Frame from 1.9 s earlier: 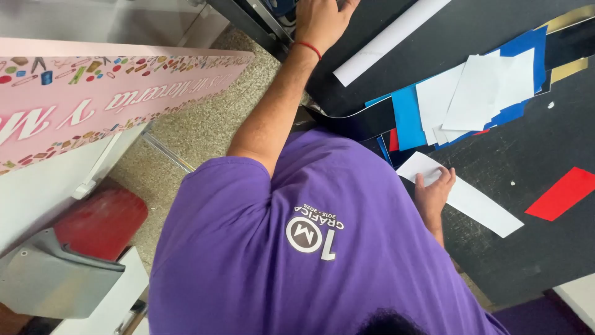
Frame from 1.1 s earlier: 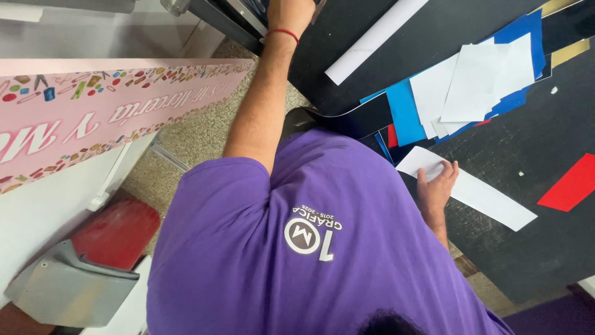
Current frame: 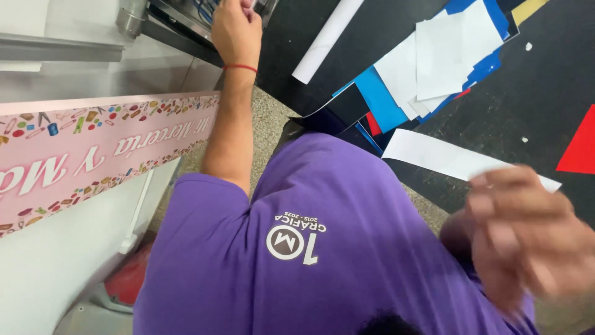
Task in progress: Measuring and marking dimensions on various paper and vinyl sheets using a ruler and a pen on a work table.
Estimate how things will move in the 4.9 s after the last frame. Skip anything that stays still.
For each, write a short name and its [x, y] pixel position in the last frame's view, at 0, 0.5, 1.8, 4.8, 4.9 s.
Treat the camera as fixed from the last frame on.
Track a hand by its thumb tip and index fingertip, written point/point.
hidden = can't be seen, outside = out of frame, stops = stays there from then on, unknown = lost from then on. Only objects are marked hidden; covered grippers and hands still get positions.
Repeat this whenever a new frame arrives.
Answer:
pink pen: [253, 6] [374, 87] [439, 169] hidden hidden
left hand: [250, 11]/[249, 13] [356, 104]/[350, 105] [269, 17]/[270, 8] [167, 123]/[145, 102] [169, 123]/[150, 104]
right hand: [509, 257]/[493, 253] outside [432, 175]/[442, 157] unknown

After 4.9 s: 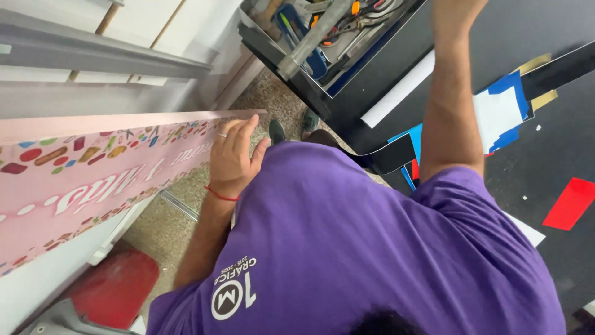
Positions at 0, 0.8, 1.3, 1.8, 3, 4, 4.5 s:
pink pen: hidden [376, 95] [462, 258] outside [567, 309] [491, 265] [493, 266]
clear plastic ruler: hidden [376, 61] [490, 241] [491, 298] [538, 286] [490, 247] [492, 247]
left hand: [268, 137]/[256, 116] [317, 295]/[357, 271] outside [434, 247]/[454, 257] [510, 283]/[510, 284] [456, 228]/[477, 212] [456, 230]/[476, 212]

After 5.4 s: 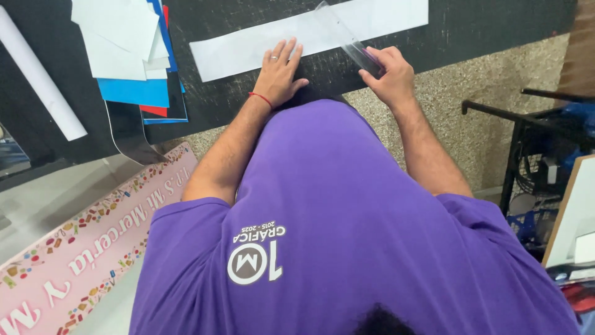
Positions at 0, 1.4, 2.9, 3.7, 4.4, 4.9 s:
pink pen: [370, 60] [357, 90] [406, 79] [425, 75] [413, 29] [415, 29]
clear plastic ruler: [349, 40] [313, 80] [319, 79] stops
left hand: [306, 81]/[300, 47] [263, 74]/[229, 61] [357, 58]/[359, 25] [301, 75]/[290, 51] [289, 93]/[271, 55] [288, 92]/[271, 55]
right hand: [360, 71]/[367, 47] [352, 93]/[356, 79] [401, 96]/[398, 81] [412, 62]/[412, 57] [395, 19]/[398, 16] [397, 20]/[397, 18]

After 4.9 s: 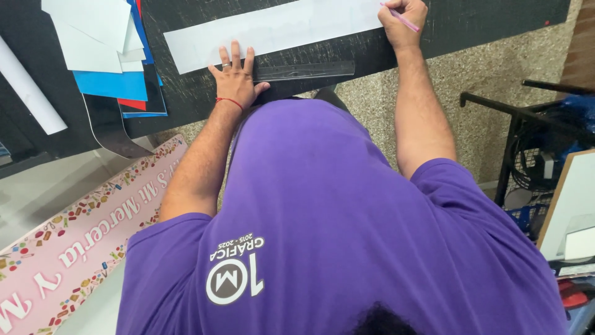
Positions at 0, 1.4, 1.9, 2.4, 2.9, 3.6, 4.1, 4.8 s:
long white paper strip: [284, 27] [284, 27] [284, 27] [296, 31] [249, 5] [45, 125] [29, 114] [29, 114]
pink pen: [401, 19] [402, 23] [417, 18] [431, 14] outside [189, 25] [280, 86] [321, 76]
clear plastic ruler: [301, 71] [301, 71] [301, 71] [301, 71] [301, 71] [301, 71] [317, 67] [333, 53]
small white rectangular sheet: [88, 20] [88, 20] [88, 20] [88, 20] [88, 20] [88, 20] [88, 20] [175, 18]
left hand: [270, 85]/[251, 46] [272, 85]/[252, 47] [274, 85]/[254, 48] [191, 57]/[159, 51] [163, 94]/[159, 89] [43, 143]/[40, 140] [115, 76]/[90, 72] [157, 31]/[127, 6]
right hand: [382, 8]/[381, 6] [388, 11]/[388, 13] [400, 4]/[402, 7] [412, 6]/outside outside [168, 23]/[164, 13] [266, 80]/[264, 61] [319, 69]/[313, 62]

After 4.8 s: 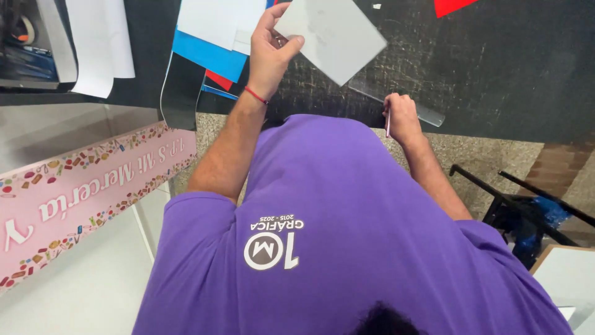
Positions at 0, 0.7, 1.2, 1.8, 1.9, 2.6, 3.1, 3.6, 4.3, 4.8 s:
pink pen: [388, 119] [412, 120] [418, 121] [389, 56] [390, 53] [391, 66] [390, 65] [393, 63] [382, 90] [384, 86]
clear plastic ruler: [396, 102] [401, 100] [405, 98] [383, 47] [383, 47] [379, 51] [379, 50] [379, 50] [368, 65] [368, 67]
small white rectangular sheet: [332, 37] [330, 62] [335, 62] [340, 68] [340, 68] [340, 68] [340, 68] [340, 68] [350, 62] [351, 63]
left hand: [302, 37]/[291, 8] [314, 81]/[319, 63] [322, 97]/[324, 79] [318, 99]/[324, 54] [317, 99]/[327, 51] [314, 98]/[325, 51] [315, 98]/[326, 51] [316, 97]/[327, 51] [338, 92]/[332, 61] [336, 92]/[331, 63]
right hand: [386, 113]/[388, 106] [412, 113]/[416, 105] [419, 115]/[422, 106] [383, 45]/[383, 42] [383, 47]/[384, 41] [376, 62]/[388, 49] [376, 61]/[387, 49] [377, 61]/[388, 49] [370, 78]/[384, 71] [370, 80]/[383, 70]

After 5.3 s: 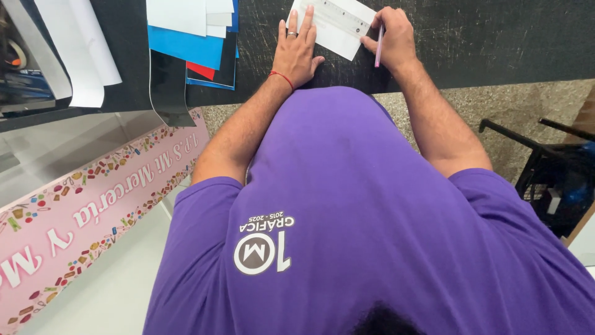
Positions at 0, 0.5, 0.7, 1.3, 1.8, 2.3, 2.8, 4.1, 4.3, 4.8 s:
pink pen: [379, 44] [421, 35] [367, 34] [351, 30] [355, 26] [357, 26] [358, 26] [372, 88] [335, 69] [349, 62]
clear plastic ruler: [358, 26] [400, 16] [410, 15] stops
small white rectangular sheet: [335, 23] [334, 41] [342, 42] [343, 45] [343, 45] [343, 45] [343, 45] [123, 57] [56, 58] [53, 48]
small white rectangular sheet: [177, 16] [177, 16] [177, 16] [177, 16] [177, 16] [177, 16] [177, 16] [177, 16] [177, 16] [181, 2]
left hand: [324, 59]/[313, 26] [328, 76]/[313, 44] [331, 73]/[329, 39] [325, 78]/[331, 39] [327, 79]/[330, 41] [327, 79]/[331, 41] [326, 79]/[330, 41] [94, 37]/[95, 38] [91, 19]/[78, 17] [214, 27]/outside
right hand: [365, 41]/[377, 29] [396, 14]/[386, 13] [344, 27]/[346, 31] [333, 29]/[334, 26] [342, 25]/[343, 23] [344, 24]/[345, 21] [344, 19]/[347, 20] [360, 81]/[361, 83] [322, 51]/[323, 56] [334, 46]/[337, 42]

